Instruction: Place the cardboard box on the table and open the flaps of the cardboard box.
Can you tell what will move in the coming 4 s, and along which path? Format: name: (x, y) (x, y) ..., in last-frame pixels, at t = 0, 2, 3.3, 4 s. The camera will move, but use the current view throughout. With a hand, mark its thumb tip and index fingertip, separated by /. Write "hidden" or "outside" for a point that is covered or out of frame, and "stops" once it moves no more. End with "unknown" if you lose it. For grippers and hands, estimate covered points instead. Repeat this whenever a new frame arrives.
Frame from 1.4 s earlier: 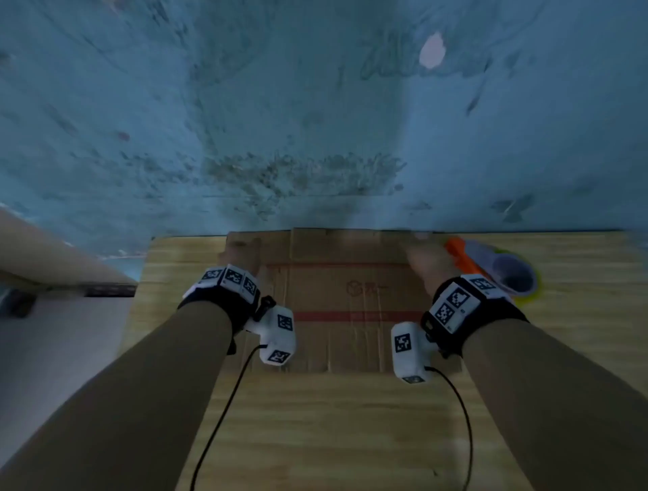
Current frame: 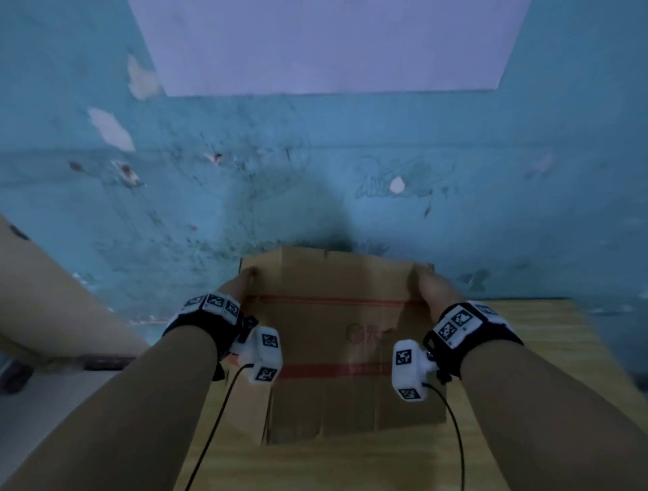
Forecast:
brown cardboard box: (336, 344) (328, 315) (312, 313) (306, 312)
left hand: (252, 271)/(243, 279) (270, 292)/(255, 265) (278, 329)/(276, 313) (282, 325)/(276, 313)
right hand: (421, 266)/(430, 285) (419, 293)/(420, 296) (358, 293)/(385, 261) (361, 306)/(370, 301)

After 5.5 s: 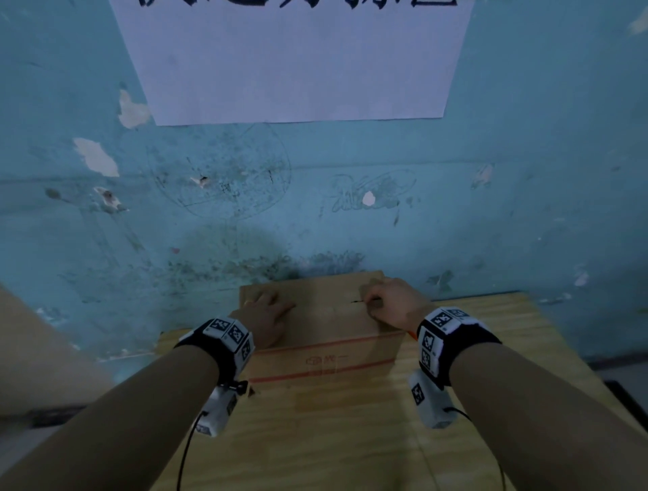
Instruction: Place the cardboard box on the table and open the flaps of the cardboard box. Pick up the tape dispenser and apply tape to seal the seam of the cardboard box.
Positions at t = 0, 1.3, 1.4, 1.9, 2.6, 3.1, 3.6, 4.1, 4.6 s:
brown cardboard box: (320, 326) (363, 304) (367, 304) (373, 303) (354, 313) (323, 323) (297, 326) stops
orange tape dispenser with tape roll: hidden (465, 319) (455, 322) (446, 320) (445, 264) (345, 254) (281, 274) stops
left hand: (282, 320)/(293, 302) (395, 341)/(386, 286) (394, 342)/(385, 286) (395, 345)/(385, 287) (362, 334)/(360, 288) (290, 321)/(292, 295) (263, 315)/(258, 283) (247, 272)/(259, 290) (247, 286)/(249, 291)
right hand: (373, 304)/(366, 301) (435, 302)/(445, 323) (433, 316)/(436, 325) (419, 314)/(430, 337) (446, 249)/(459, 277) (349, 226)/(364, 259) (280, 247)/(300, 269) stops

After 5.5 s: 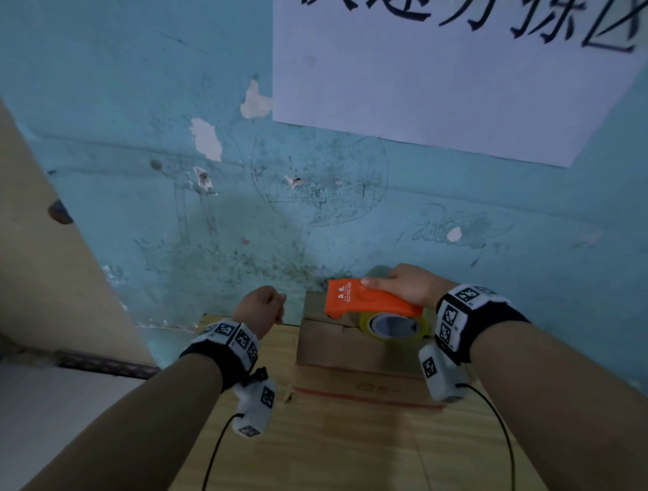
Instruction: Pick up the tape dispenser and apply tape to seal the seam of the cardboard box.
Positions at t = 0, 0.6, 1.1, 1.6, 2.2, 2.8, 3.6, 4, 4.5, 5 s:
brown cardboard box: (362, 354) (362, 354) (362, 354) (362, 354) (362, 354) (364, 349) (370, 352) (381, 355) (417, 355) (453, 362)
orange tape dispenser with tape roll: (377, 307) (389, 316) (385, 316) (383, 318) (382, 319) (382, 320) (384, 320) (390, 320) (446, 322) (470, 329)
left hand: (283, 290)/(279, 310) (261, 308)/(258, 328) (274, 322)/(271, 334) (293, 329)/(290, 345) (297, 337)/(291, 343) (313, 292)/(322, 320) (317, 304)/(299, 291) (314, 301)/(307, 311) (334, 301)/(322, 306) (356, 311)/(351, 290)
right hand: (359, 279)/(383, 298) (366, 292)/(396, 308) (363, 293)/(394, 309) (362, 296)/(392, 307) (360, 298)/(393, 312) (360, 296)/(395, 309) (364, 298)/(394, 307) (373, 299)/(406, 308) (426, 300)/(459, 315) (451, 306)/(486, 322)

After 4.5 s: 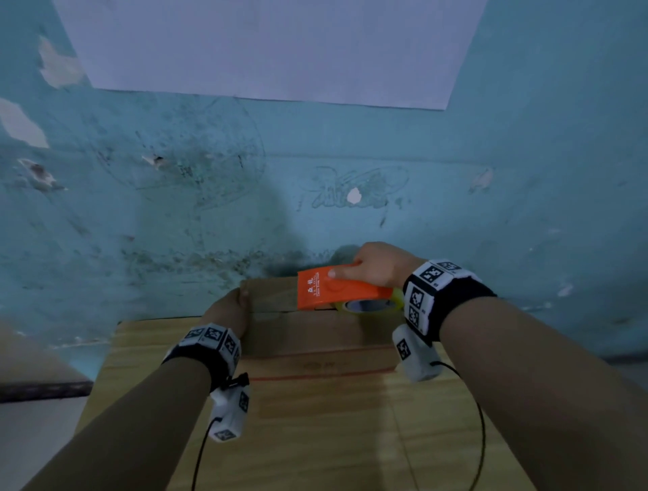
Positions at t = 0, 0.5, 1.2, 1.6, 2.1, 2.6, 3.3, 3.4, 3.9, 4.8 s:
brown cardboard box: (319, 329) (346, 331) (356, 333) (357, 329) (312, 329) (318, 329) (336, 320) (339, 319) (345, 314) (351, 317)
orange tape dispenser with tape roll: (347, 290) (468, 274) (492, 273) (537, 277) (537, 286) (566, 296) (610, 251) (617, 245) (637, 229) (632, 240)
left hand: (244, 286)/(238, 292) (271, 292)/(265, 270) (327, 368)/(325, 286) (321, 359)/(327, 284) (263, 364)/(279, 281) (299, 363)/(313, 285) (368, 338)/(366, 267) (371, 338)/(370, 268) (369, 337)/(373, 268) (369, 341)/(374, 275)
right hand: (326, 270)/(360, 280) (355, 271)/(389, 281) (358, 268)/(371, 276) (369, 272)/(402, 280) (408, 272)/(439, 274) (409, 279)/(437, 283) (422, 260)/(448, 272) (424, 261)/(451, 269) (424, 259)/(451, 262) (431, 268)/(454, 269)

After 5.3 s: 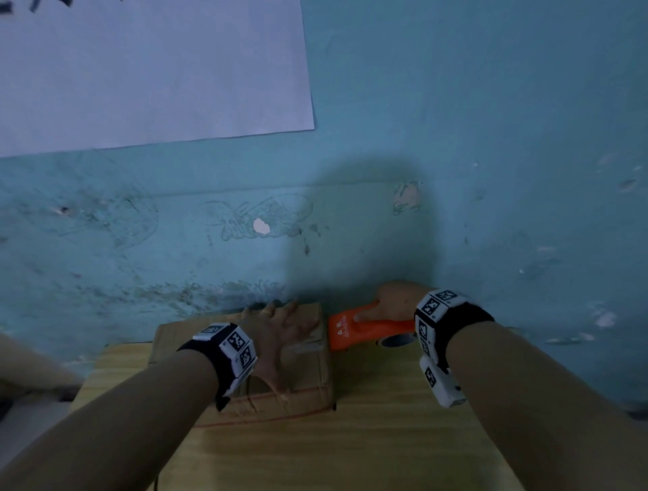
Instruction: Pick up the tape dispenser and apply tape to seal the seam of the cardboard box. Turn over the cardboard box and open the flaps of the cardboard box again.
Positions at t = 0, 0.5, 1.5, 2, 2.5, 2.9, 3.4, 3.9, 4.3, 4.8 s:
orange tape dispenser with tape roll: (372, 328) (366, 330) (397, 338) (394, 381) (385, 372) (387, 382) stops
left hand: (286, 397)/(317, 317) (291, 405)/(320, 321) (282, 397)/(315, 318) (281, 401)/(313, 320) (287, 399)/(315, 318) (284, 401)/(311, 319) (287, 401)/(300, 311) (278, 352)/(263, 301) (164, 348)/(167, 355) unknown
right hand: (351, 316)/(377, 314) (343, 317)/(376, 310) (374, 327)/(397, 325) (382, 373)/(403, 361) (376, 373)/(389, 365) (358, 314)/(364, 319) (294, 306)/(298, 308) (300, 326)/(328, 306) (304, 319)/(327, 308) (306, 323)/(328, 340)

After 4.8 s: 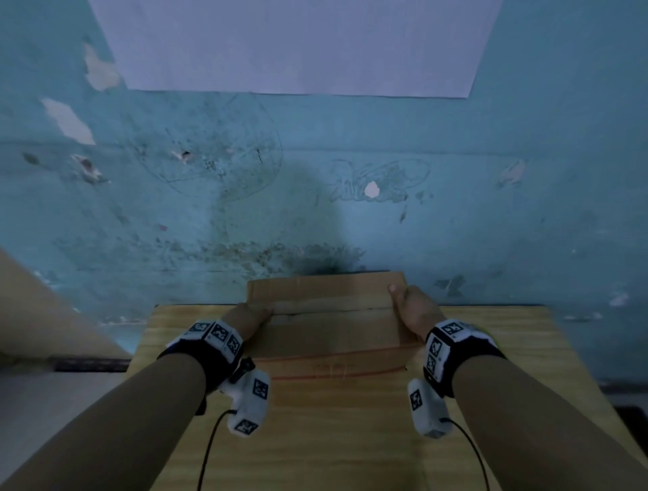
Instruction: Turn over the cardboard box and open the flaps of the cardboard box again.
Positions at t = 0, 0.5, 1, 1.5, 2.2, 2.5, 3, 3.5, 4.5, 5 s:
brown cardboard box: (330, 326) (325, 333) (340, 344) (348, 323) (347, 335) (327, 343) (333, 359) (336, 369) (314, 370) (304, 356)
right hand: (394, 284)/(406, 302) (414, 294)/(417, 294) (430, 280)/(434, 310) (452, 362)/(446, 363) (449, 313)/(440, 326) (428, 334)/(413, 314) (433, 301)/(410, 318) (390, 362)/(393, 358) (367, 358)/(376, 358) (365, 367)/(374, 353)

